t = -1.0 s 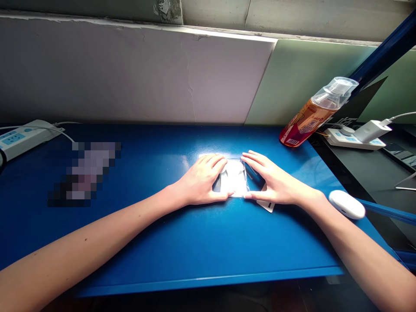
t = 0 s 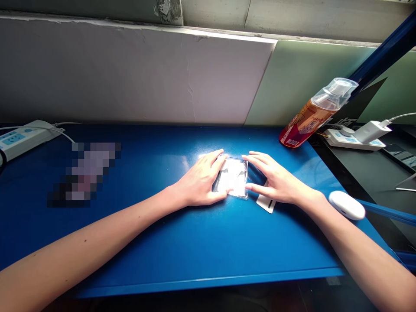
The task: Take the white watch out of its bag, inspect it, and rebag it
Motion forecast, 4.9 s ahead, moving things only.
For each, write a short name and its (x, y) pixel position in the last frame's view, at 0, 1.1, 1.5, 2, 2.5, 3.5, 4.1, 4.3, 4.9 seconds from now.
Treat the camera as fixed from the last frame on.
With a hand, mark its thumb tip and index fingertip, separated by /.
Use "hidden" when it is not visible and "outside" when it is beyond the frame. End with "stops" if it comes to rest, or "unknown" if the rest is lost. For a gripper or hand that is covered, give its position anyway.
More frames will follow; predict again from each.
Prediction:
left hand: (229, 193)/(228, 158) (225, 192)/(221, 163) (221, 193)/(220, 164) stops

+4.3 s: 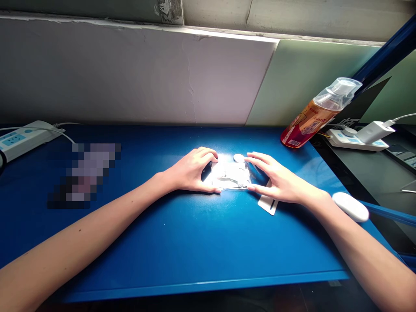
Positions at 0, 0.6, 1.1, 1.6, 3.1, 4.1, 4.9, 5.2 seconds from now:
left hand: (220, 196)/(220, 166) (219, 196)/(220, 165) (220, 196)/(219, 165) (220, 196)/(221, 162) (220, 177)/(220, 174) (220, 177)/(226, 157) stops
right hand: (248, 190)/(243, 160) (249, 188)/(244, 161) (250, 188)/(244, 161) (250, 195)/(243, 161) (255, 177)/(249, 172) (253, 170)/(248, 160) (252, 171)/(247, 159) (249, 186)/(243, 163)

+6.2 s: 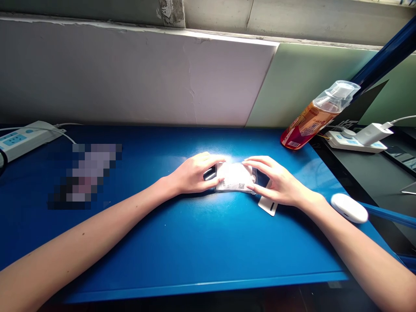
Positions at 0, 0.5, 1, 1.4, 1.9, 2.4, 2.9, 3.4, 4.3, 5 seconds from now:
left hand: (222, 180)/(227, 162) (223, 181)/(225, 170) (223, 183)/(225, 170) (222, 203)/(228, 172) (217, 194)/(230, 169) (228, 196)/(230, 168) (225, 193)/(228, 167) stops
right hand: (248, 188)/(242, 165) (248, 189)/(240, 169) (248, 188)/(240, 169) (247, 197)/(240, 170) (247, 198)/(240, 169) (246, 189)/(239, 170) (251, 180)/(240, 170) (250, 179)/(239, 172) (253, 176)/(246, 173) (251, 175)/(246, 174)

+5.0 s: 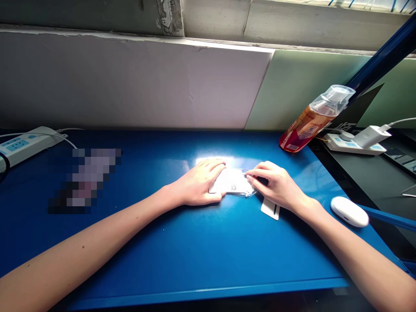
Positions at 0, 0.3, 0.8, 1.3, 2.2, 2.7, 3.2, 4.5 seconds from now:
right hand: (250, 178)/(245, 177) (249, 180)/(244, 178) (248, 179)/(242, 176) (247, 184)/(244, 183) (247, 184)/(245, 181) (254, 177)/(250, 172) (250, 183)/(245, 169) (248, 181)/(244, 173)

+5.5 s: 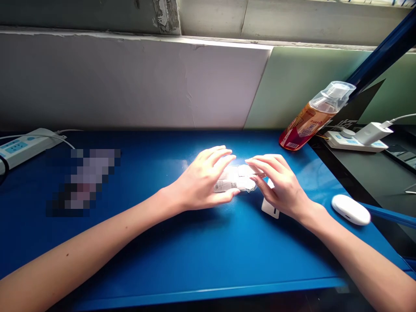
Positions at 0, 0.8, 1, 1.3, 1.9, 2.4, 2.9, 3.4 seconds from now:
white wristwatch: (234, 179) (233, 151) (224, 151) (225, 158) (228, 155) stops
clear plastic bag: (237, 179) (248, 179) stops
left hand: (236, 193)/(237, 160) (243, 161)/(253, 175) (236, 158)/(248, 174) (239, 166)/(249, 176) (239, 166)/(248, 177) (238, 164)/(250, 181) (237, 163)/(251, 184) (239, 165)/(250, 181)
right hand: (252, 178)/(245, 163) (222, 131)/(227, 137) (223, 111)/(207, 136) (222, 128)/(203, 136) (230, 125)/(206, 133) (228, 128)/(205, 138) (227, 129)/(205, 137) (229, 126)/(206, 139)

